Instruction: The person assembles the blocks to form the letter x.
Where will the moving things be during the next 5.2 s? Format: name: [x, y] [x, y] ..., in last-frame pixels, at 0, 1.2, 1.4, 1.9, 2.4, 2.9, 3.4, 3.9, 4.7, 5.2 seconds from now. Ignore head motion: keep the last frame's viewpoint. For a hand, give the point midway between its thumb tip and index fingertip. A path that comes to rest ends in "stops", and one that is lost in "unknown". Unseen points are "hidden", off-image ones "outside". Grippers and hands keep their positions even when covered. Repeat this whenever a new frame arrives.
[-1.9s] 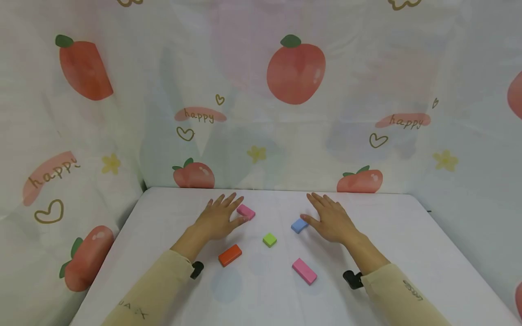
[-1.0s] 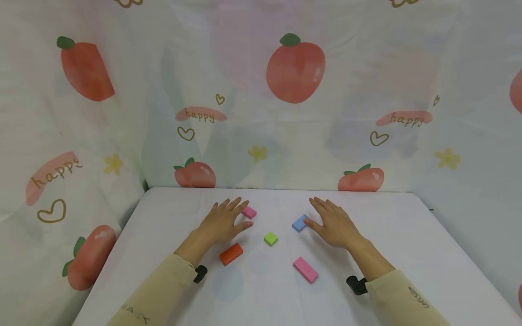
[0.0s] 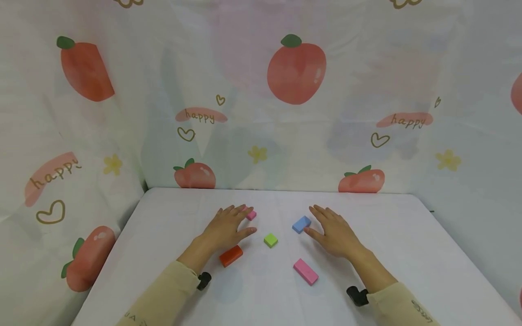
left hand: [263, 219] [271, 228] [273, 230] [278, 232] [281, 234] [283, 237] stops

